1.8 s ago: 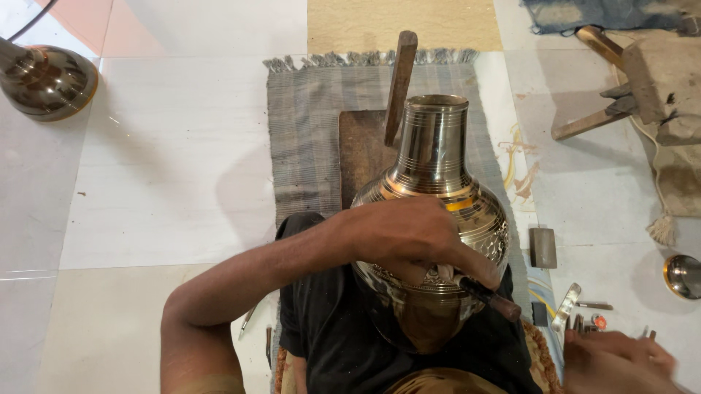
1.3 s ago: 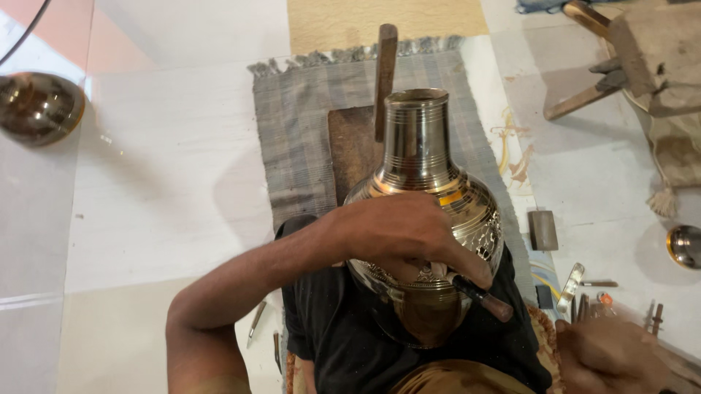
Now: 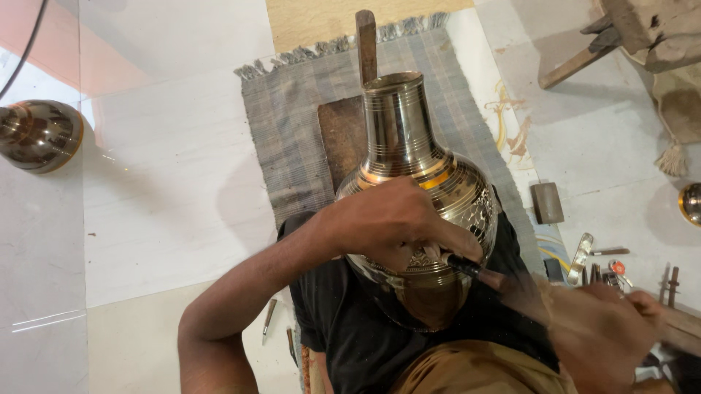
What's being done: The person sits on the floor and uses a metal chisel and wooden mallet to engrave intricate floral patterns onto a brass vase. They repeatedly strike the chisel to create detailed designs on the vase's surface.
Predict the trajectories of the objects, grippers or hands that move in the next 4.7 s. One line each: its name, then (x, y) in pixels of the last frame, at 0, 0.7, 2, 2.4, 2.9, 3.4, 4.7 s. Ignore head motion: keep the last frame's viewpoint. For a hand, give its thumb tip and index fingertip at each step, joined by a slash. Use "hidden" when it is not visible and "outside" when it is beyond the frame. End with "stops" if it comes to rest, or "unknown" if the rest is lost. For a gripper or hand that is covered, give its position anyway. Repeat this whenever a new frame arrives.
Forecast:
metal chisel with dark handle: (471, 269) (474, 256) (460, 238) (462, 240) (469, 244) (464, 243) (419, 202)
wooden mallet stick: (670, 324) (657, 309) (562, 263) (554, 264) (635, 279) (544, 267) (525, 134)
left hand: (411, 247)/(484, 253) (411, 235)/(473, 240) (424, 242)/(470, 223) (410, 233)/(473, 224) (407, 228)/(473, 225) (413, 227)/(477, 231) (410, 209)/(408, 183)
right hand: (562, 312)/(578, 299) (553, 287)/(583, 279) (557, 273)/(579, 257) (553, 277)/(576, 256) (546, 266)/(564, 263) (554, 287)/(563, 267) (571, 181)/(546, 114)

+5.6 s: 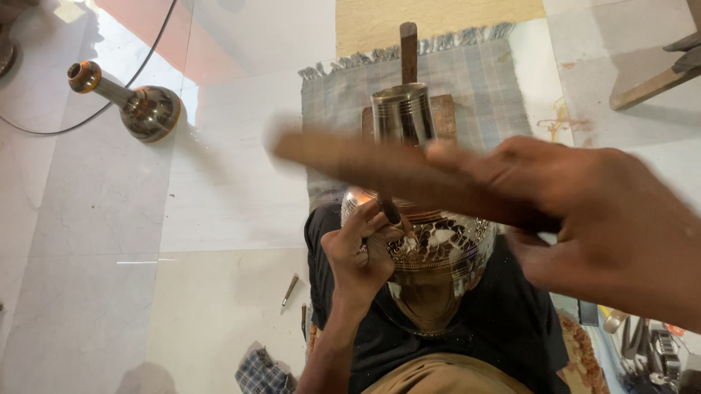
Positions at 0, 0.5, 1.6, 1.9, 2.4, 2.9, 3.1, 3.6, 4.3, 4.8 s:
metal chisel with dark handle: (394, 216) (398, 215) (408, 214) (412, 211) (407, 203) (402, 205) (407, 211) (413, 215) (409, 217) (416, 217)
wooden mallet stick: (422, 181) (442, 170) (485, 198) (493, 197) (500, 165) (502, 168) (494, 201) (524, 195) (497, 215) (595, 234)
left hand: (389, 214)/(391, 193) (386, 217)/(390, 195) (375, 222)/(403, 194) (389, 214)/(411, 193) (388, 206)/(405, 182) (392, 204)/(403, 182) (389, 210)/(408, 188) (378, 221)/(408, 197) (386, 215)/(410, 202) (388, 220)/(412, 203)
right hand: (531, 223)/(444, 167) (525, 225)/(457, 149) (558, 252)/(513, 173) (571, 244)/(535, 169) (562, 223)/(506, 141) (535, 234)/(519, 159) (530, 260)/(519, 195) (547, 247)/(541, 172) (551, 278)/(539, 197) (601, 294)/(592, 227)

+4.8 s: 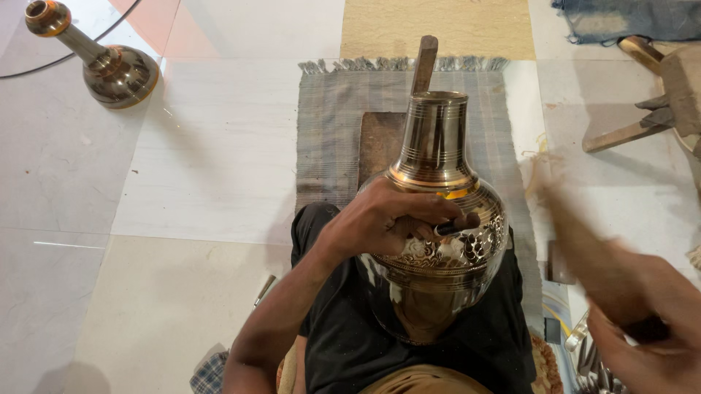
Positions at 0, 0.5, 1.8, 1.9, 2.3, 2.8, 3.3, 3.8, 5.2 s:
metal chisel with dark handle: (451, 227) (454, 233) (465, 229) (459, 232) (388, 190) (407, 216) (452, 216) (446, 208) (375, 242)
wooden mallet stick: (597, 260) (622, 274) (661, 307) (566, 280) (626, 286) (608, 233) (555, 210) (541, 231) (379, 203)
left hand: (416, 227)/(455, 212) (421, 228)/(461, 215) (426, 226)/(470, 212) (423, 225)/(468, 213) (397, 208)/(399, 185) (408, 223)/(415, 201) (407, 217)/(453, 198) (423, 204)/(454, 200) (385, 244)/(377, 230)
right hand: (597, 313)/(596, 254) (592, 331)/(606, 274) (598, 328)/(608, 272) (596, 331)/(604, 272) (584, 311)/(573, 287) (537, 298)/(551, 271) (531, 287)/(548, 266) (569, 302)/(577, 282) (459, 213)/(452, 190)

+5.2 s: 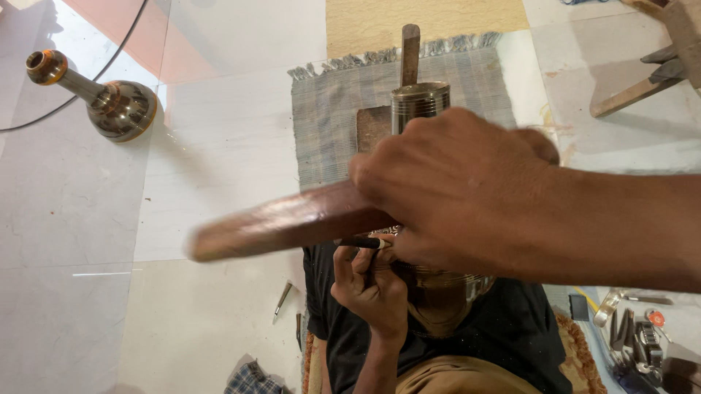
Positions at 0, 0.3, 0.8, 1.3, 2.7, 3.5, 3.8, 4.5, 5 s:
metal chisel with dark handle: (367, 243) (382, 250) (379, 250) hidden hidden (383, 240) (382, 223) (384, 227) (390, 235)
wooden mallet stick: (356, 208) (381, 215) (385, 213) (408, 210) (451, 205) (427, 194) (376, 181) (378, 179) (427, 202)
left hand: (377, 243)/(367, 231) (371, 254)/(359, 232) (370, 264)/(358, 234) (370, 266)/(362, 235) (368, 259)/(362, 223) (383, 236)/(386, 227) (381, 226)/(387, 212) (379, 232)/(385, 212) (384, 232)/(383, 212)
right hand: (437, 207)/(428, 183) (425, 209)/(426, 188) (433, 203)/(435, 192) (438, 208)/(432, 188) (498, 216)/(492, 190) (469, 205)/(464, 179) (472, 227)/(452, 196) (490, 206)/(476, 176) (489, 210)/(479, 184)

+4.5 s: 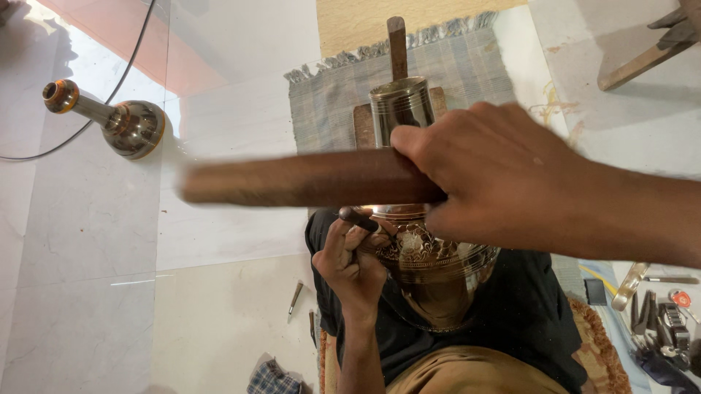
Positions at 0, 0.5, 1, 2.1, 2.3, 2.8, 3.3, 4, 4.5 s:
metal chisel with dark handle: (366, 223) (373, 231) (372, 225) (379, 215) (384, 218) (391, 212) (374, 207) (376, 202) (349, 187)
wooden mallet stick: (345, 178) (397, 197) (359, 188) (376, 167) (390, 182) (428, 168) (412, 161) (351, 112) (451, 61)
left hand: (363, 229)/(364, 209) (368, 228)/(364, 209) (363, 226)/(369, 212) (372, 216)/(374, 197) (367, 217)/(376, 193) (363, 220)/(382, 196) (369, 204)/(369, 182) (374, 208)/(367, 186) (370, 205)/(356, 179)
right hand: (456, 197)/(442, 167) (458, 201)/(447, 175) (463, 204)/(447, 168) (493, 210)/(482, 178) (488, 216)/(484, 187) (534, 210)/(520, 175) (523, 174)/(506, 148) (470, 174)/(458, 145) (458, 181)/(476, 155)

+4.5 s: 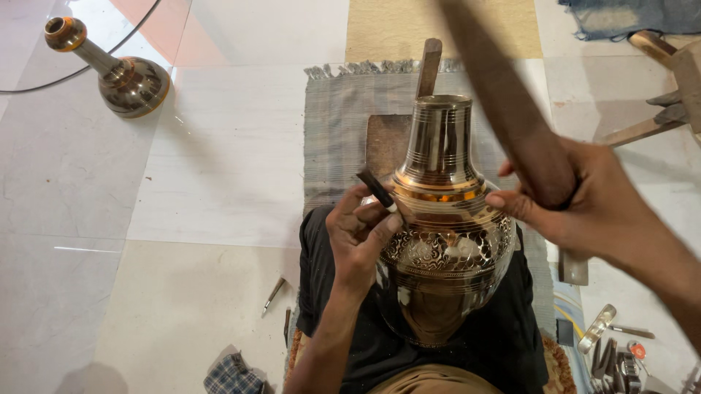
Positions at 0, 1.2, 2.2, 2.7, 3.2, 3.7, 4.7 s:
metal chisel with dark handle: (382, 195) (421, 212) (425, 211) (428, 215) (433, 216) (432, 224) (427, 206)
wooden mallet stick: (506, 98) (447, 172) (452, 164) (471, 180) (478, 190) (475, 195) (459, 145)
left hand: (399, 216)/(392, 188) (410, 215)/(419, 193) (396, 225)/(420, 193) (398, 228)/(425, 196) (398, 224)/(429, 199) (397, 227)/(432, 205) (416, 222)/(427, 191)
right hand: (491, 208)/(509, 187) (531, 232)/(530, 204) (520, 240)/(529, 211) (555, 250)/(550, 214) (542, 242)/(544, 210) (545, 250)/(553, 216) (546, 212)/(539, 193)

